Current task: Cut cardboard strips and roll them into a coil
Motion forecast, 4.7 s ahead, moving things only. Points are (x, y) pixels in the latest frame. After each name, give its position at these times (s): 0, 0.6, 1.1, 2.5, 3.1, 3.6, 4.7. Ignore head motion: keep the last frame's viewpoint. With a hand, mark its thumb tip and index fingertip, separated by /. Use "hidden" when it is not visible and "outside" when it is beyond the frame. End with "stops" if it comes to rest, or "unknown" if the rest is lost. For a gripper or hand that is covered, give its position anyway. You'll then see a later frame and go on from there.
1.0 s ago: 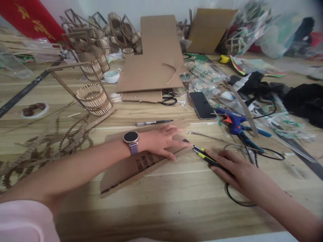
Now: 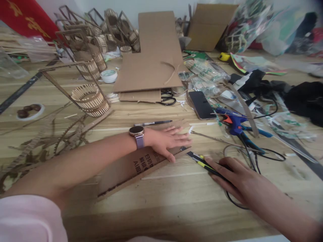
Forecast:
yellow and black utility knife: (207, 167) (200, 168) (197, 172) (188, 176) (187, 176) (184, 180) (185, 175)
left hand: (176, 165)/(191, 143) (168, 168)/(191, 150) (167, 169)/(191, 151) (158, 172)/(183, 155) (151, 176)/(176, 159) (152, 176)/(176, 158) (149, 179)/(174, 154)
right hand: (213, 172)/(201, 158) (205, 175)/(195, 160) (202, 178)/(193, 162) (194, 182)/(185, 167) (191, 183)/(182, 166) (189, 189)/(180, 170) (186, 181)/(178, 165)

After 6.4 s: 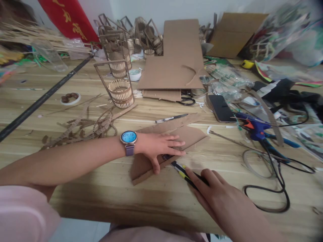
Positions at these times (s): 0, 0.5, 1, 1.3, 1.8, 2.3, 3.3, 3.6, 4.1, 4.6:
yellow and black utility knife: (192, 181) (186, 186) (196, 178) (194, 181) (187, 185) (186, 191) (177, 203) (175, 201) (173, 207) hidden
left hand: (156, 175)/(183, 154) (158, 177)/(184, 153) (161, 180)/(186, 158) (158, 181)/(186, 156) (158, 182)/(185, 155) (150, 189)/(180, 162) (149, 190)/(180, 162) (165, 179)/(181, 164) (164, 177)/(179, 163) (162, 175)/(156, 171)
right hand: (196, 184)/(186, 169) (195, 193)/(183, 176) (201, 183)/(190, 167) (198, 185)/(187, 170) (194, 190)/(182, 174) (193, 197)/(181, 180) (191, 208)/(173, 190) (190, 206)/(172, 190) (185, 214)/(169, 196) unknown

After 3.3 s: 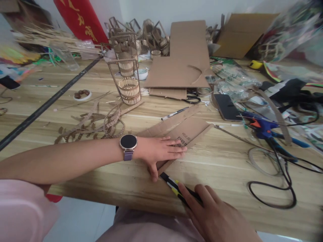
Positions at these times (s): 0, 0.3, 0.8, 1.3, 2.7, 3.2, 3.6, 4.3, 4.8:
yellow and black utility knife: (182, 194) (180, 191) (178, 197) hidden (243, 160) stops
cardboard piece with printed text: (178, 145) (177, 144) (177, 144) (177, 144) (182, 164) (230, 130) (187, 97) stops
narrow corrugated cardboard strip: hidden hidden hidden hidden (167, 139) (157, 127) (166, 118) (174, 117) (165, 123)
left hand: (154, 181)/(185, 157) (170, 171)/(186, 159) (169, 169)/(184, 158) (168, 167)/(162, 164) (154, 161)/(159, 165) (156, 158)/(157, 166) (163, 149)/(168, 157) (185, 142)/(184, 146) (181, 139)/(179, 142)
right hand: (195, 199)/(177, 181) (194, 197)/(177, 181) (189, 204)/(174, 187) unknown

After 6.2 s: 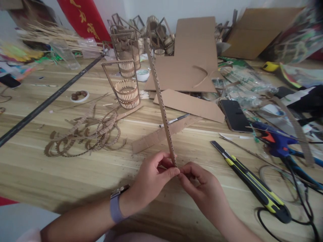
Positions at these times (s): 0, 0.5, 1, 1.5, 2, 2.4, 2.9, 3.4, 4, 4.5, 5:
narrow corrugated cardboard strip: (163, 108) (190, 121) (197, 128) (195, 143) (180, 141) (174, 142) (180, 144) (179, 146) (180, 151) (179, 148) (181, 156)
thin brown paper liner strip: hidden hidden hidden hidden hidden hidden hidden hidden hidden (215, 173) (208, 186)
left hand: (180, 170)/(177, 159) (180, 173)/(179, 165) (175, 176)/(179, 178) (169, 174)/(172, 177) (183, 180)/(178, 181) (180, 183)/(174, 188) (181, 180)/(175, 185) (176, 179)/(177, 190) (181, 178)/(176, 189) (181, 182)/(176, 196) (180, 177)/(179, 186)
right hand: (180, 172)/(178, 180) (183, 171)/(183, 180) (182, 172)/(182, 180) (187, 170)/(186, 177) (186, 177)/(181, 177) (192, 174)/(187, 177) (187, 183)/(185, 183) (190, 181)/(186, 183) (186, 187)/(186, 181) (204, 172)/(199, 176) (186, 179)/(185, 180)

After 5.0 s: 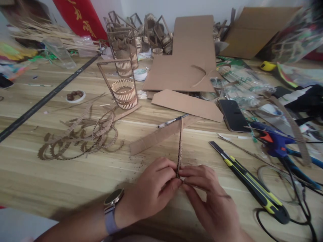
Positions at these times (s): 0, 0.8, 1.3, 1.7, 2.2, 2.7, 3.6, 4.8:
narrow corrugated cardboard strip: (180, 158) (178, 161) (191, 168) (182, 166) (194, 174) (179, 167) (183, 174) (176, 191)
thin brown paper liner strip: (207, 190) (214, 182) (242, 169) (237, 188) (254, 170) (246, 201) (228, 159) (228, 172)
left hand: (179, 179)/(178, 189) (179, 176)/(175, 186) (181, 184)/(182, 194) (179, 177)/(180, 186) (179, 183)/(179, 193) (179, 178)/(176, 188) (180, 190)/(174, 198) (186, 182)/(176, 187)
right hand: (185, 182)/(183, 183) (184, 183)/(185, 183) (209, 168)/(198, 171) (186, 183)/(185, 181) (215, 163)/(215, 170) (186, 181)/(186, 180) (195, 174)/(194, 173) (194, 189)/(187, 183)

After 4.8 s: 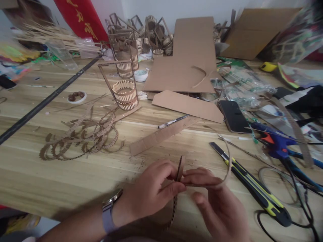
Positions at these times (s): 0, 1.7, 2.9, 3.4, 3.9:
narrow corrugated cardboard strip: (176, 192) (166, 210) (158, 214) (170, 176) (205, 156)
thin brown paper liner strip: (228, 173) (236, 169) hidden outside (179, 168)
left hand: (186, 183)/(176, 188) (180, 185)/(173, 188) (179, 186)/(177, 192) (197, 149)/(191, 135) (173, 134)/(175, 157)
right hand: (194, 190)/(188, 184) (208, 180)/(203, 185) unknown

